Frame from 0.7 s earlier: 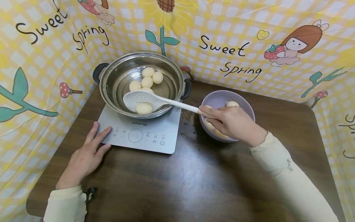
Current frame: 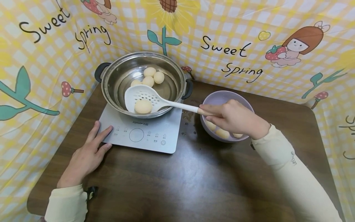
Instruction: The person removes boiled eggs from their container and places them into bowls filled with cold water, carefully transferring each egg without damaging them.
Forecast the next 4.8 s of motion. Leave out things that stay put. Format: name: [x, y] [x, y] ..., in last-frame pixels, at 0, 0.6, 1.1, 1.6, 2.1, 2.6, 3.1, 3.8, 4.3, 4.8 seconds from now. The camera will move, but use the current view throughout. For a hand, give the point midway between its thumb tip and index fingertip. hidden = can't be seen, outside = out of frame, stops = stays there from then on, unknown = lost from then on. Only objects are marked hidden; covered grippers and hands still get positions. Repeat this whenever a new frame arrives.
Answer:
white slotted spoon: [163, 102] [165, 101] [171, 95] [191, 93] [217, 98] [234, 108] [241, 114] [251, 105] [251, 101] [241, 101]
boiled egg: [144, 107] [142, 104] [151, 93] [170, 89] [199, 92] [218, 100] [226, 107] stops
right hand: [196, 114] [197, 112] [204, 112] [225, 111] [251, 120] [264, 131] [267, 137] [273, 131] [275, 129] [264, 129]

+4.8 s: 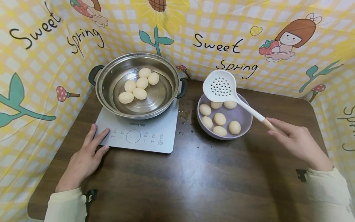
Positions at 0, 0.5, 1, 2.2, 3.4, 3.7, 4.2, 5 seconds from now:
white slotted spoon: [236, 98] [210, 95] [183, 94] [151, 87] [148, 103] [150, 103] [151, 103] [158, 101]
boiled egg: [126, 97] [126, 97] [126, 97] [126, 97] [131, 110] [132, 109] [130, 106] [138, 99]
right hand: [260, 125] [239, 120] [216, 114] [181, 105] [177, 113] [181, 115] [183, 114] [189, 111]

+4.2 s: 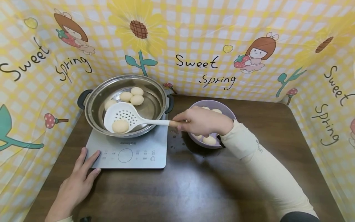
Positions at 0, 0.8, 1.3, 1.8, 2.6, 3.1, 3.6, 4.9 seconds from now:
white slotted spoon: [140, 120] [146, 118] [161, 114] [175, 113] [199, 115] [213, 119] [222, 118] [224, 109]
boiled egg: [120, 126] [127, 118] [143, 111] [158, 109] [184, 109] [198, 113] [206, 114] [205, 119]
right hand: [171, 128] [177, 124] [191, 124] [208, 123] [230, 129] [242, 134] [247, 134] [249, 130]

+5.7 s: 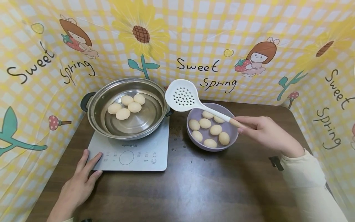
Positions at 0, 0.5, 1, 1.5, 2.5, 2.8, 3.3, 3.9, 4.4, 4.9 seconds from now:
white slotted spoon: [199, 104] [175, 106] [162, 103] [150, 103] [141, 114] [145, 109] [138, 110] [135, 123] [135, 124] [140, 125]
boiled egg: [123, 113] [123, 113] [123, 113] [123, 113] [107, 122] [107, 119] [107, 119] [121, 131] stops
right hand: [227, 125] [204, 123] [188, 119] [179, 117] [170, 125] [170, 124] [162, 123] [163, 134] [163, 135] [167, 137]

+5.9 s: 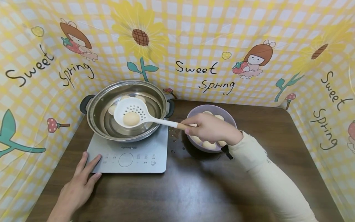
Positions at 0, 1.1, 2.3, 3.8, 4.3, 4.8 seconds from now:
white slotted spoon: [150, 118] [198, 117] [225, 124] [194, 107] [169, 104] [162, 99]
boiled egg: [131, 119] [181, 114] [209, 125] [209, 124] hidden hidden
right hand: [177, 130] [226, 133] [250, 143] [222, 131] [199, 124] [188, 116]

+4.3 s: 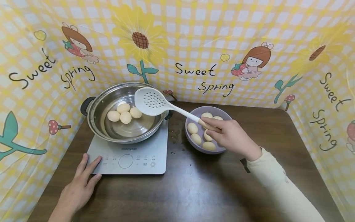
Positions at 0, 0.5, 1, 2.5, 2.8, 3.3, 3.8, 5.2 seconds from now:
white slotted spoon: [168, 105] [162, 101] [156, 104] [147, 124] [145, 126] [147, 126] [149, 125] [159, 121]
boiled egg: [125, 117] [125, 117] [125, 117] [129, 132] [125, 131] [126, 132] [125, 131] [139, 118]
right hand: [198, 126] [187, 118] [182, 117] [178, 130] [175, 133] [176, 133] [176, 131] [189, 129]

